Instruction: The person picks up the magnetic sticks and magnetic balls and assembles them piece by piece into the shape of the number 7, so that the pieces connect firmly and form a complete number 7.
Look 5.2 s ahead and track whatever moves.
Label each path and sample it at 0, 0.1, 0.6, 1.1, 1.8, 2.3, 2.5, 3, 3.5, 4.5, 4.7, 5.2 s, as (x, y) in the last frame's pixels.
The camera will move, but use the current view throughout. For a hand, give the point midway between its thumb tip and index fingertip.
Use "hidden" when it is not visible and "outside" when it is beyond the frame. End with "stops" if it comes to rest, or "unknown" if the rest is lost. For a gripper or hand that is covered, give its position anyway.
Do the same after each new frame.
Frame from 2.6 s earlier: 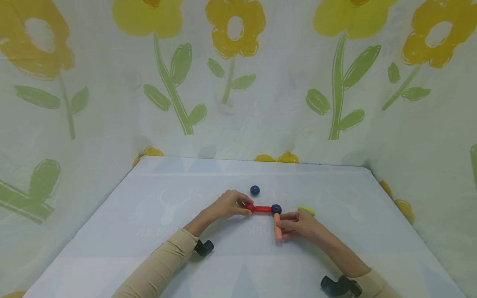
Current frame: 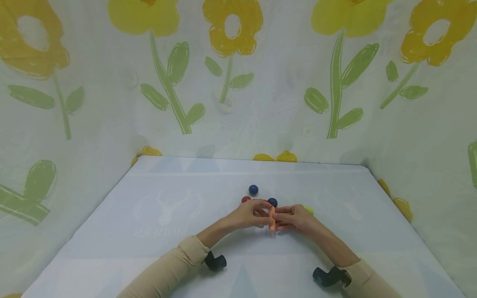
right hand: (272, 214) (272, 214) (274, 216) (274, 219) (282, 214) (295, 205) (297, 205) (301, 205) (302, 207) (302, 210) stops

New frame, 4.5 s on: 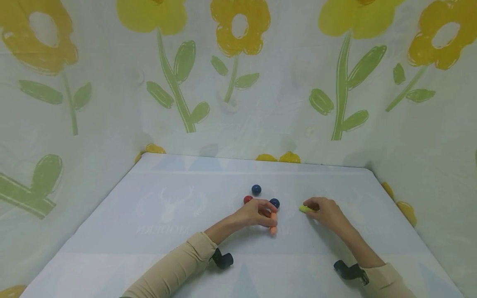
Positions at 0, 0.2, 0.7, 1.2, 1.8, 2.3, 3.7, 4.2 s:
yellow-green magnetic stick: (305, 209) (305, 208) (305, 209) (304, 209) (298, 212) (293, 214) (289, 227) (284, 234)
right hand: (306, 211) (306, 212) (305, 212) (304, 212) (297, 214) (293, 216) (284, 226) (280, 232)

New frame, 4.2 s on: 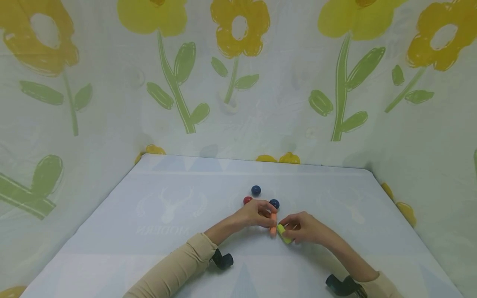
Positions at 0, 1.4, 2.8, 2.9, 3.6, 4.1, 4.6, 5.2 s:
yellow-green magnetic stick: (284, 234) (279, 243) (272, 244) stops
right hand: (279, 233) (275, 241) (272, 241) (272, 241) (277, 232) (281, 220) (285, 207) (271, 195)

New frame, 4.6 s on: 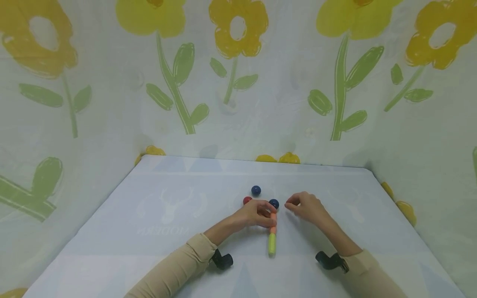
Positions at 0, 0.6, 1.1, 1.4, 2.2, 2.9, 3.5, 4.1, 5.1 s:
blue magnetic ball: (256, 190) (256, 190) (256, 190) (256, 190) (257, 190) (259, 190) (261, 189) (265, 189) (276, 200)
right hand: (284, 207) (271, 195) (260, 190) (256, 190) (255, 192) (256, 192) (258, 191) (262, 191) (274, 204)

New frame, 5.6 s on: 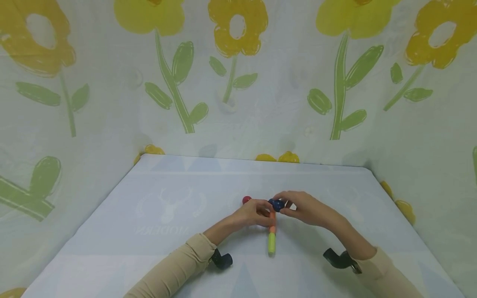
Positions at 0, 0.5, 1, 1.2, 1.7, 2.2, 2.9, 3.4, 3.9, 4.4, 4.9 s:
blue magnetic ball: (278, 205) (279, 212) (279, 218) (278, 220) (277, 226) (275, 233) (275, 239) (274, 247) (273, 256) (273, 260) (272, 260)
right hand: (276, 209) (277, 217) (276, 222) (276, 225) (275, 232) (274, 236) (272, 244) (272, 252) (271, 261) (271, 265) (269, 264)

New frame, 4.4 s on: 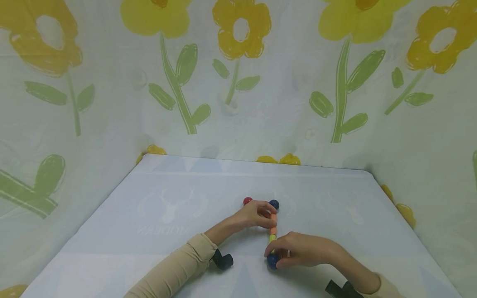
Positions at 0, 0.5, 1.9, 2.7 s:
left hand: (274, 220) (274, 220) (273, 222) (236, 207)
right hand: (272, 265) (270, 265) (269, 263) (289, 219)

